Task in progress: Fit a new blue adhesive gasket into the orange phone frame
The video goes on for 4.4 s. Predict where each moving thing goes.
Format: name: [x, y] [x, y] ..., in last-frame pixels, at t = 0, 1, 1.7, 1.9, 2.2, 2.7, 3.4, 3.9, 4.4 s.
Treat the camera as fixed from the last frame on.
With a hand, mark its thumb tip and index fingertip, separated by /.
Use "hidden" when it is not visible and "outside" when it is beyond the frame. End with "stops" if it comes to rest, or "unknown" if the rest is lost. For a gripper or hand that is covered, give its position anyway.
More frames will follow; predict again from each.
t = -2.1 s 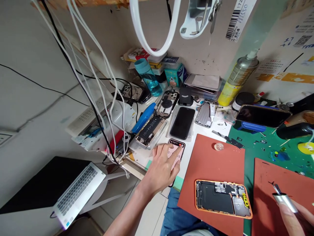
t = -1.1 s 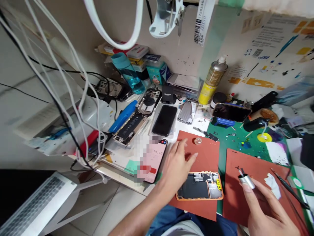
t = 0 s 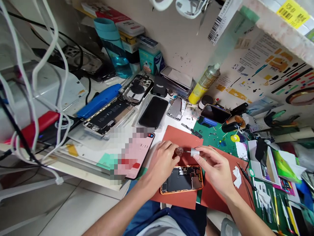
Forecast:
silver brush cap: [195, 153] [190, 153] [192, 151] [192, 151] [191, 152] [188, 154] [183, 151] stops
right hand: [196, 157]/[194, 151] [194, 158]/[190, 155] [193, 154]/[193, 148] [193, 153]/[193, 148] [192, 155]/[192, 149] [193, 159]/[188, 154] [190, 155]/[178, 150] [189, 153]/[181, 149] [187, 153]/[180, 148]

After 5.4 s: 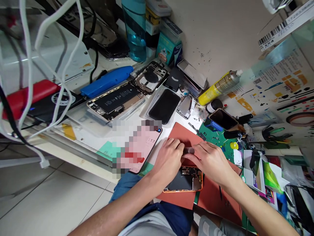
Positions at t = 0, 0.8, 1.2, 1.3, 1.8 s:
right hand: [186, 153]/[192, 153] [186, 153]/[185, 141] [185, 153]/[183, 142] stops

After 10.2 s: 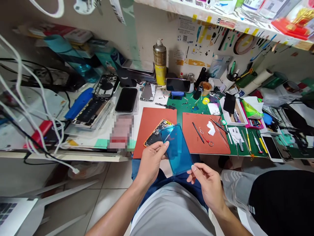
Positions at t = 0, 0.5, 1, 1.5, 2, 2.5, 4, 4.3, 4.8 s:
blue adhesive gasket sheet: [177, 150] [185, 159] [190, 157] [195, 154] [195, 155] [183, 161] [183, 174] [194, 174] [195, 175]
left hand: [171, 142]/[163, 154] [179, 150]/[175, 162] [180, 169]/[184, 161] [187, 171]/[192, 159] [186, 169]/[188, 158] [173, 154]/[173, 155] [181, 168]/[187, 164] [178, 185]/[196, 177] [180, 185]/[196, 177]
right hand: [193, 167]/[189, 168] [195, 181]/[194, 182] unknown

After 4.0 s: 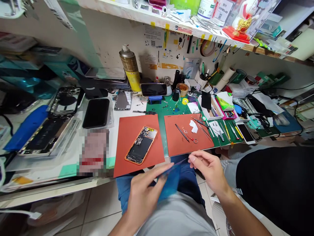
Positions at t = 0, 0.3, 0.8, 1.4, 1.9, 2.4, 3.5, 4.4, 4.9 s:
blue adhesive gasket sheet: [170, 180] [179, 177] [181, 177] [181, 177] [172, 191] [170, 191] [172, 162] [164, 159] [151, 161]
left hand: [167, 175]/[173, 169] [166, 193]/[182, 180] [169, 192]/[182, 180] [171, 185]/[182, 176] [178, 169]/[176, 179] [178, 168]/[177, 170] [168, 168]/[165, 157] [165, 159]/[167, 156] [163, 160]/[163, 153]
right hand: [190, 158]/[188, 161] [197, 167]/[194, 173] [194, 166]/[192, 171] [192, 166]/[190, 174] [191, 166]/[189, 170] [189, 170]/[189, 173] [175, 165]/[174, 167] [179, 161]/[177, 166] [183, 156]/[183, 158]

